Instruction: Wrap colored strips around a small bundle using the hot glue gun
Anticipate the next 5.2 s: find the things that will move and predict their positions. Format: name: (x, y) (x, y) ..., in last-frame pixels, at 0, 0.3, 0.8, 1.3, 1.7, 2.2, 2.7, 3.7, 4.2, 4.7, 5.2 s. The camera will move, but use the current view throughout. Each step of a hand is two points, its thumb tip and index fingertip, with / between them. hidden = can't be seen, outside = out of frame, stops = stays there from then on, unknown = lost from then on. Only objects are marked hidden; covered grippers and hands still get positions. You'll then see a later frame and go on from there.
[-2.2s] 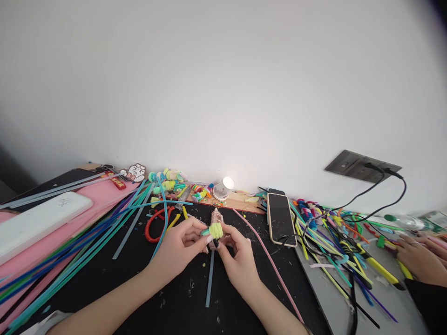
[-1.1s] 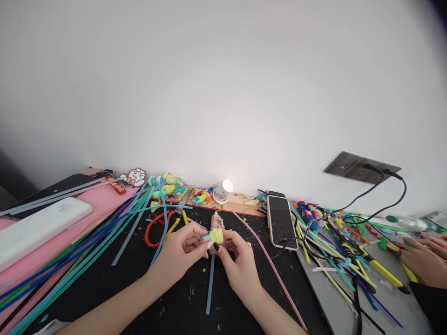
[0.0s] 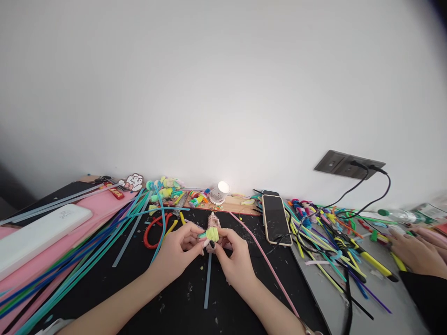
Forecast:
yellow and green pipe cleaner bundle: (210, 234) (211, 235) (210, 234) (212, 234) (212, 234) (212, 233) (211, 233) (211, 234) (209, 235) (207, 232) (196, 219)
pink hot glue gun: (213, 222) (213, 222) (213, 222) (213, 222) (213, 222) (213, 222) (213, 222) (213, 222) (213, 222) (213, 222) (215, 235)
left hand: (207, 241)/(204, 239) (207, 240)/(204, 238) (207, 241)/(205, 237) (208, 240)/(206, 236) (208, 241)/(206, 236) (208, 239)/(207, 232) (208, 238)/(205, 231) (203, 241)/(204, 226) (207, 242)/(206, 234) (203, 236)/(204, 229) (193, 219)/(190, 216)
right hand: (216, 245)/(211, 235) (216, 245)/(211, 235) (218, 244)/(212, 234) (217, 244)/(212, 233) (218, 243)/(213, 233) (218, 243)/(213, 230) (218, 241)/(213, 230) (216, 239)/(213, 232) (215, 239)/(212, 233) (221, 245)/(214, 226) (226, 249)/(222, 231)

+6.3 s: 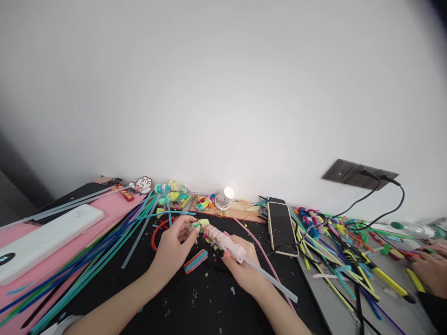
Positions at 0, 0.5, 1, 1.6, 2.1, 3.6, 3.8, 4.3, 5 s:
yellow and green pipe cleaner bundle: (202, 225) (202, 225) (202, 224) (202, 225) (200, 223) (201, 224) (201, 223) (199, 220) (212, 239)
pink hot glue gun: (226, 244) (226, 243) (226, 244) (227, 243) (225, 243) (226, 243) (225, 243) (228, 236) (222, 233)
left hand: (198, 228)/(197, 224) (199, 230)/(198, 224) (198, 228)/(197, 222) (199, 229)/(199, 223) (196, 227)/(196, 222) (197, 228)/(197, 222) (196, 227)/(196, 221) (194, 225)/(193, 218) (207, 239)/(209, 234)
right hand: (224, 253)/(229, 259) (225, 252)/(231, 257) (224, 252)/(228, 258) (224, 250)/(231, 258) (224, 252)/(232, 259) (224, 251)/(232, 260) (224, 252)/(230, 259) (232, 245)/(229, 235) (223, 254)/(223, 232)

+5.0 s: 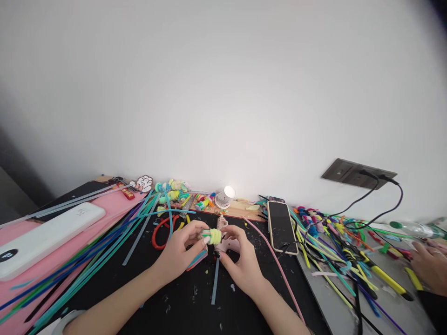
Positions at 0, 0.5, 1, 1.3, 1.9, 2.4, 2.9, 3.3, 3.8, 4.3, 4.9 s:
yellow and green pipe cleaner bundle: (213, 236) (216, 245) (216, 245) (217, 246) (216, 246) (217, 246) (217, 244) (220, 238) stops
left hand: (208, 237)/(210, 231) (211, 246)/(215, 239) (213, 246)/(216, 241) (213, 245)/(216, 241) (214, 246)/(215, 241) (212, 246)/(214, 240) (210, 242)/(211, 229) (202, 226)/(204, 223) (196, 230)/(197, 236) (194, 235)/(197, 242) (194, 222)/(199, 225)
right hand: (224, 251)/(224, 230) (221, 253)/(216, 242) (222, 252)/(214, 243) (222, 252)/(213, 244) (222, 252)/(215, 244) (222, 252)/(214, 245) (223, 249)/(214, 242) (227, 243)/(219, 236) stops

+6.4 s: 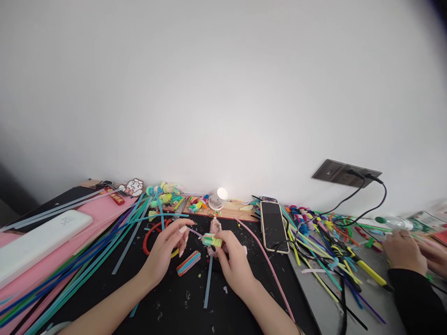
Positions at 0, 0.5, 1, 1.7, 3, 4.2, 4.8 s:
left hand: (186, 226)/(194, 225) (194, 233)/(195, 235) (194, 234)/(192, 239) (189, 225)/(187, 225) (198, 239)/(201, 228) (200, 249)/(210, 247) (201, 249)/(206, 245)

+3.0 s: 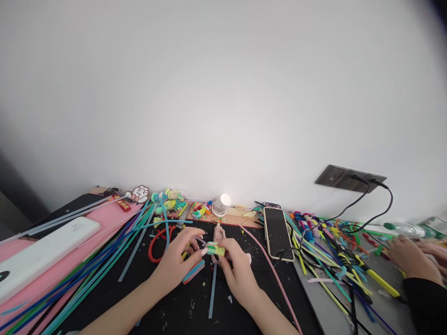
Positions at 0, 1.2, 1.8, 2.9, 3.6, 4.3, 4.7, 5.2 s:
left hand: (203, 247)/(206, 236) (204, 257)/(214, 255) (205, 257)/(211, 253) (202, 249)/(206, 244) (202, 249)/(206, 244) (202, 249)/(206, 244) (202, 251)/(208, 247) (204, 256)/(213, 258)
right hand: (223, 256)/(215, 249) (221, 260)/(215, 249) (221, 259)/(219, 242) (222, 263)/(217, 238) (222, 263)/(217, 239) (221, 262)/(216, 237) (222, 261)/(215, 242) (225, 254)/(221, 258)

